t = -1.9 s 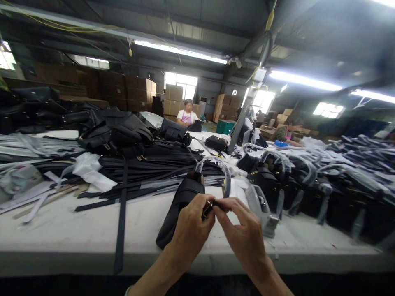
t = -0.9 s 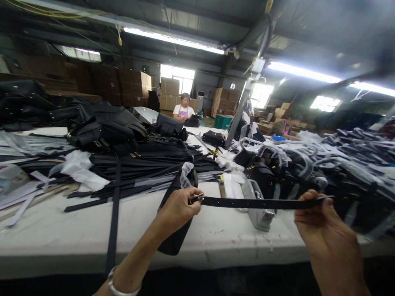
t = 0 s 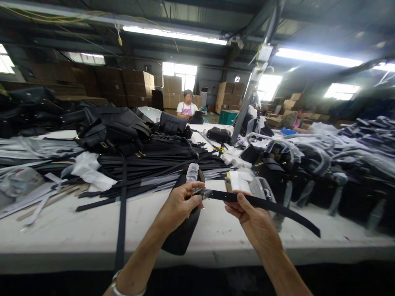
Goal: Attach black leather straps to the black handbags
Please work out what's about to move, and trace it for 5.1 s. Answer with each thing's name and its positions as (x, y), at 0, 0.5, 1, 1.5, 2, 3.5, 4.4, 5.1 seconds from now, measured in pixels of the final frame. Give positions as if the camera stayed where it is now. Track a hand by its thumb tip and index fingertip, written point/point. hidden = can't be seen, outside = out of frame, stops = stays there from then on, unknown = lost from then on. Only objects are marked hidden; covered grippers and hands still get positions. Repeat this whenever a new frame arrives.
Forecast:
black leather handbag: (183, 215) (182, 210) (179, 210) (177, 208) (177, 209) (177, 215) (172, 221) (169, 212)
black leather strap: (250, 201) (250, 205) (261, 205) (236, 194) (240, 195) (194, 234) (185, 227) (213, 196)
long clear plastic strap sleeve: (193, 173) (193, 173) (193, 173) (193, 173) (193, 173) (207, 172) (173, 181) (173, 181)
left hand: (203, 195)/(204, 185) (211, 205)/(212, 189) (209, 204)/(213, 188) (211, 199)/(217, 194) (210, 200)/(216, 197) (200, 206)/(203, 183) (194, 199)/(196, 199) (192, 212)/(195, 209)
right hand: (238, 194)/(235, 192) (223, 200)/(223, 200) (218, 197)/(216, 195) (222, 199)/(220, 200) (221, 200)/(215, 202) (207, 166)/(209, 169) (174, 267)/(170, 270) (206, 200)/(224, 204)

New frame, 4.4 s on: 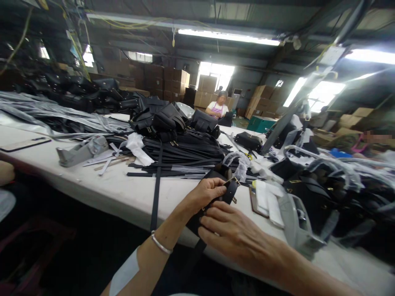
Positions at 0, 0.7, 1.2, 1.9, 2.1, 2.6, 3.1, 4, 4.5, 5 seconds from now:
black leather handbag: (209, 201) (205, 193) (205, 194) (202, 191) (202, 191) (204, 189) (205, 191) (204, 202) (209, 190) (212, 194)
black leather strap: (221, 210) (252, 190) (252, 184) (239, 189) (240, 192) (265, 187) (261, 203) (233, 220) (245, 197) (247, 199)
left hand: (232, 188)/(231, 191) (226, 200)/(229, 198) (224, 199)/(224, 196) (229, 206)/(226, 197) (229, 208)/(224, 198) (214, 200)/(212, 202) (214, 201)/(214, 205) (205, 257)/(204, 265) (218, 211)/(210, 198) (220, 214)/(220, 224)
right hand: (210, 235)/(206, 237) (252, 190)/(266, 200) (255, 183)/(267, 191) (233, 194)/(237, 199) (226, 195)/(231, 200) (250, 165)/(249, 177) (225, 177)/(219, 186) (238, 207)/(231, 204) (231, 223)/(228, 220) (233, 209)/(227, 212)

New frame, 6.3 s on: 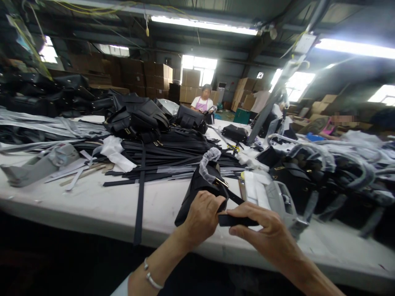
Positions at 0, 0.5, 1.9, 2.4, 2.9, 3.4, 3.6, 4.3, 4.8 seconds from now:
black leather handbag: (201, 191) (199, 188) (195, 188) (194, 190) (195, 191) (193, 191) (191, 193) (190, 191) (189, 190)
black leather strap: (241, 215) (237, 212) (215, 200) (215, 206) (217, 209) (216, 208) (215, 206) (214, 201) (203, 206)
left hand: (224, 208)/(226, 201) (222, 215)/(219, 204) (204, 209)/(203, 205) (205, 209)/(204, 204) (205, 209)/(204, 204) (209, 214)/(205, 206) (208, 215)/(206, 209) (207, 215)/(203, 205) (209, 217)/(204, 206)
right hand: (230, 228)/(227, 216) (223, 215)/(225, 209) (206, 201)/(204, 203) (207, 207)/(205, 207) (207, 212)/(204, 206) (208, 209)/(205, 213) (208, 211)/(208, 216) (209, 205)/(209, 205) (203, 206)/(204, 212)

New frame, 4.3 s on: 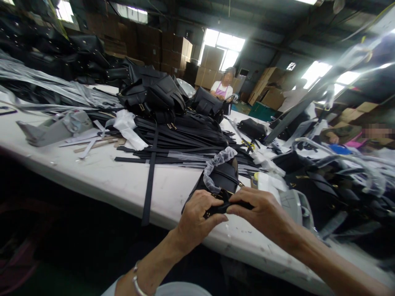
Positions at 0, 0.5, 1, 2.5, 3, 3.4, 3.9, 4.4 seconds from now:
black leather handbag: (213, 189) (213, 188) (213, 188) (213, 190) (217, 195) (226, 201) (230, 205) (225, 199)
black leather strap: (238, 205) (225, 208) (263, 242) (250, 233) (222, 208) (235, 203) (240, 195) (227, 195)
left hand: (228, 219)/(224, 207) (232, 223)/(225, 208) (218, 217)/(218, 220) (220, 222)/(217, 214) (189, 246)/(189, 243) (205, 196)/(206, 196) (235, 170)/(239, 175) (226, 209)/(239, 189)
right hand: (230, 207)/(230, 207) (225, 208)/(225, 215) (222, 183)/(222, 198) (244, 170)/(245, 174) (254, 155)/(256, 158) (259, 171)/(250, 167) (254, 163)/(251, 164) (242, 170)/(242, 168)

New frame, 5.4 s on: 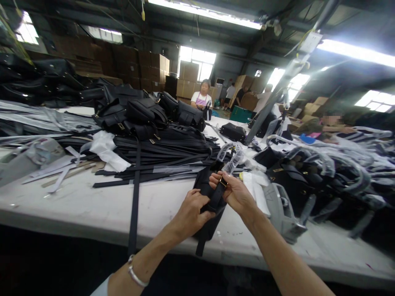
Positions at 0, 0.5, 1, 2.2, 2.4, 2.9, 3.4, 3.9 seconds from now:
black leather strap: (216, 197) (216, 196) (214, 197) (220, 200) (226, 196) (231, 192) (236, 192) (232, 195)
long clear plastic strap sleeve: (232, 156) (232, 156) (232, 156) (232, 156) (232, 156) (239, 162) (241, 163) (242, 166)
left hand: (212, 212)/(212, 211) (209, 211)/(212, 203) (203, 212)/(209, 203) (221, 194)/(223, 180) (236, 188)/(239, 179) (237, 191)/(241, 184) (235, 193)/(241, 185) (232, 193)/(229, 173)
right hand: (222, 171)/(221, 172) (207, 209)/(205, 199) (215, 210)/(208, 202) (230, 176)/(227, 181) (239, 180)/(241, 182) (247, 181)/(240, 183) (252, 180)/(248, 185) (246, 188)/(243, 193)

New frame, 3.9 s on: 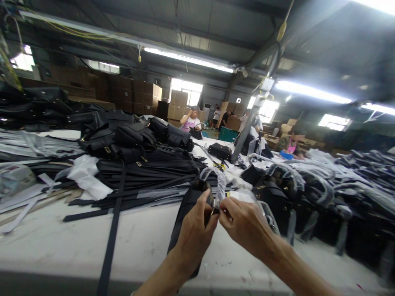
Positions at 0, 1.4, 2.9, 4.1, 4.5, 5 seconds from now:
black leather handbag: (188, 230) (191, 229) (185, 226) (189, 233) (204, 219) (204, 217)
black leather strap: (213, 215) (205, 229) (164, 209) (178, 216) (198, 206) (198, 207)
long clear plastic strap sleeve: (219, 186) (215, 198) (185, 188) (193, 190) (208, 186) (209, 186)
left hand: (213, 214)/(210, 193) (202, 236)/(208, 223) (163, 201)/(168, 218) (176, 241)/(169, 255) (200, 225)/(200, 241) (195, 230)/(196, 235)
right hand: (225, 208)/(223, 213) (208, 233)/(211, 247) (207, 184)/(206, 185) (218, 220)/(215, 211) (244, 220)/(246, 219) (249, 221)/(247, 219)

